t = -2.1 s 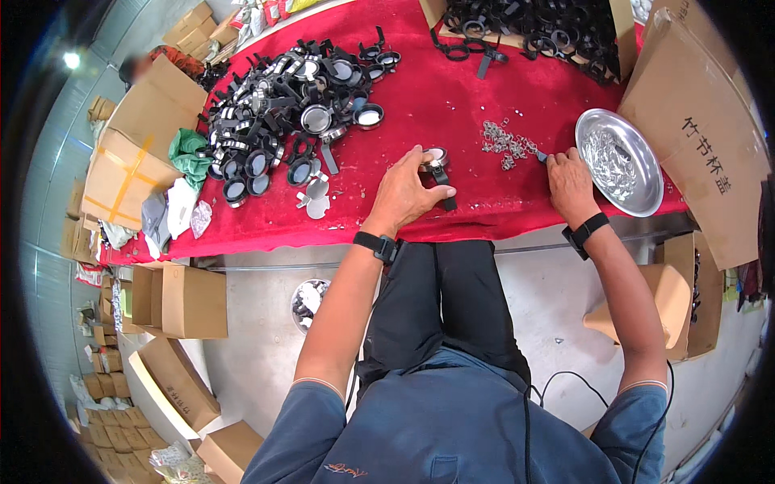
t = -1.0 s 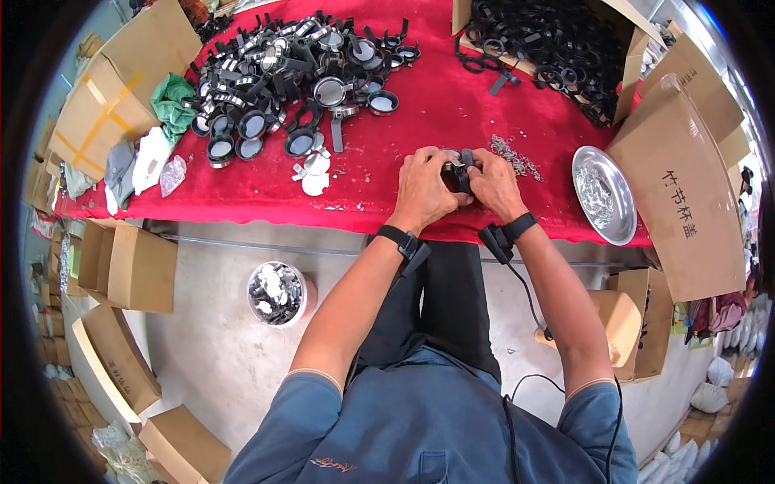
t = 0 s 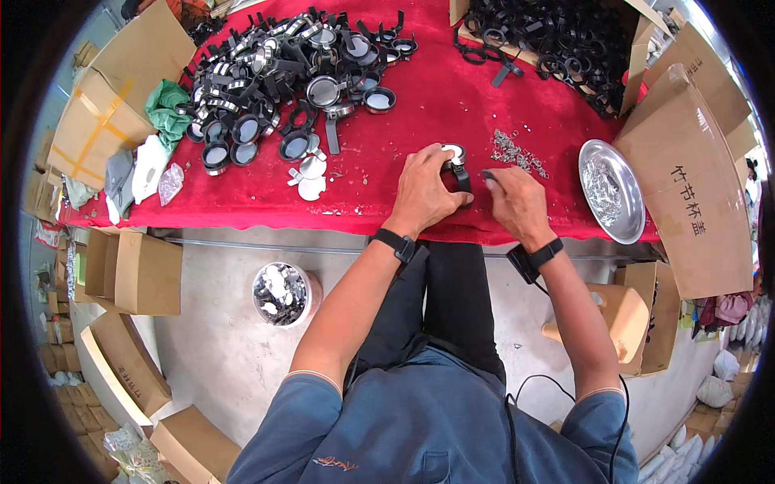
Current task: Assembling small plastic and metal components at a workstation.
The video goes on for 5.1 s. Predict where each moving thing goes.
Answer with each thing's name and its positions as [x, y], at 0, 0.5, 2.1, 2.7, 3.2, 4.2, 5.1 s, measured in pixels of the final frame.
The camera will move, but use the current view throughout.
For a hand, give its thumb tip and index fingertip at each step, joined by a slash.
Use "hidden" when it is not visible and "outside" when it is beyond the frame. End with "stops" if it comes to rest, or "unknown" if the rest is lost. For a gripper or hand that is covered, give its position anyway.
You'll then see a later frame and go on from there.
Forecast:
steel cup lid with black handle: [455, 163] [468, 179] hidden hidden hidden hidden hidden
small dark flat tool: [488, 175] [560, 173] [565, 174] [554, 134] hidden hidden hidden
bunch of flat metal discs: [311, 178] [311, 178] [316, 177] [309, 179] [313, 180] [244, 227] hidden
left hand: [463, 196]/[453, 152] [475, 226]/[466, 153] [313, 171]/[316, 155] [331, 207]/[317, 180] [331, 223]/[320, 195] [250, 231]/[247, 229] [287, 313]/[284, 309]
right hand: [493, 181]/[493, 173] [547, 173]/[549, 167] [549, 174]/[557, 168] [542, 140]/[556, 122] [470, 144]/[470, 126] [410, 191]/[406, 184] [413, 199]/[414, 185]

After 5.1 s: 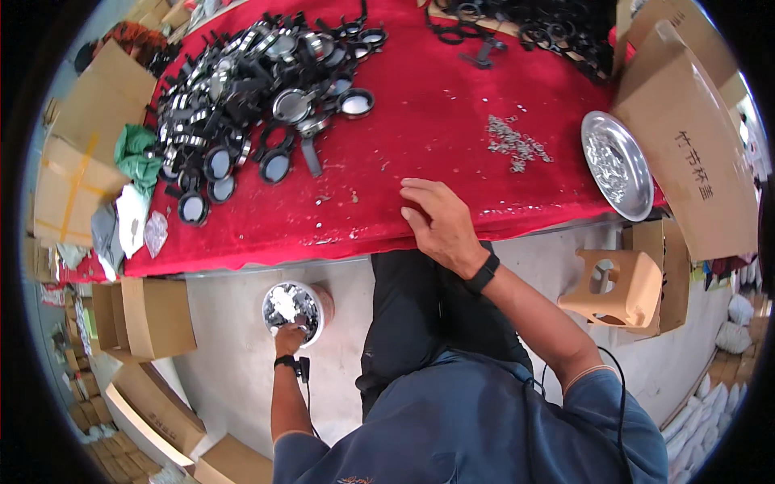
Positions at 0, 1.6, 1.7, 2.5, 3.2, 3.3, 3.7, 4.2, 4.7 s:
steel bowl of metal pins: [616, 166] [546, 287] [544, 283] [541, 263] [547, 266] stops
heap of small metal clips: [515, 143] [535, 162] [534, 161] [557, 237] hidden hidden hidden hidden hidden
left hand: [307, 327]/[303, 323] [538, 172]/[536, 152] [536, 172]/[533, 154] [571, 229]/[561, 223] [498, 181]/[492, 138] [501, 178]/[497, 149] [496, 183]/[495, 172] [519, 202]/[520, 198] [512, 126]/[505, 116]
right hand: [419, 207]/[418, 193] [558, 330]/[555, 317] [557, 326]/[554, 313] [549, 301]/[546, 287] [558, 308]/[554, 295] stops

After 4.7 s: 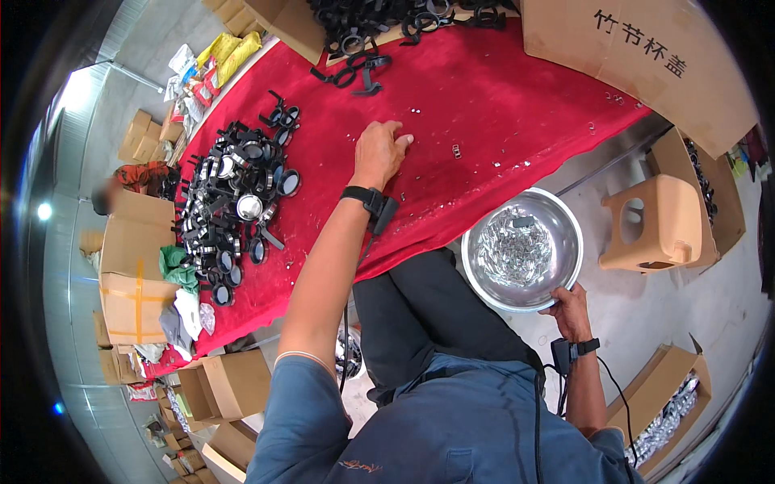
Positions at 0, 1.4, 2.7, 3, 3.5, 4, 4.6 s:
steel bowl of metal pins: [522, 249] [527, 254] [454, 126] [452, 133] [459, 135] stops
left hand: [407, 136]/[399, 130] [521, 244]/[522, 231] [417, 157]/[421, 143] [416, 165]/[419, 152] [417, 169]/[421, 155] [422, 169]/[426, 153] [423, 168]/[428, 152]
right hand: [553, 290]/[549, 276] [556, 297]/[553, 283] [587, 131]/[601, 123] [581, 122]/[584, 117] [601, 97]/[608, 92] [585, 79]/[585, 78] [642, 108]/[645, 108]

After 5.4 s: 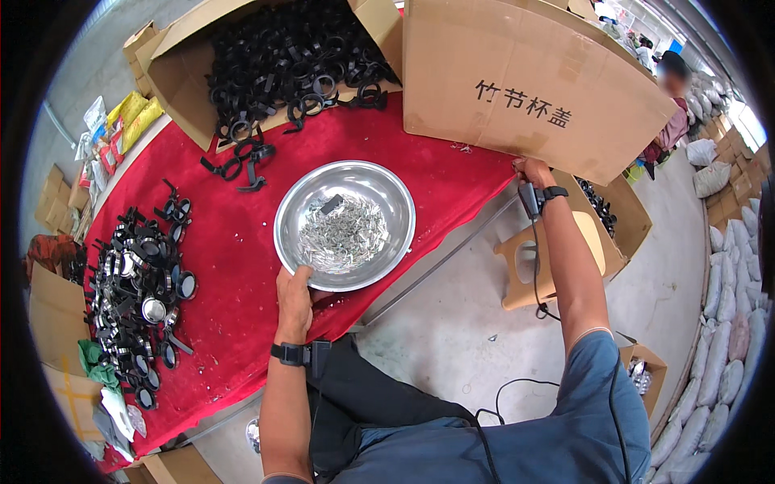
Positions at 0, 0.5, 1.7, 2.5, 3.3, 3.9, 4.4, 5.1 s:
steel bowl of metal pins: [345, 225] [344, 226] [379, 201] [424, 178] [424, 178] hidden hidden hidden
white bucket of metal scraps: [254, 433] [254, 433] [254, 433] [254, 433] [254, 433] [279, 440] [286, 455] outside
left hand: [308, 267]/[311, 248] [306, 269]/[308, 248] [352, 231]/[357, 216] [281, 433]/[276, 428] outside [314, 439]/[311, 437] [327, 463]/[319, 460] outside
right hand: [510, 160]/[507, 162] [483, 151]/[479, 145] [443, 185]/[441, 201] [517, 154]/[514, 155] [223, 441]/[204, 432] [212, 392]/[185, 399] [212, 381]/[184, 390] [208, 382]/[179, 390]

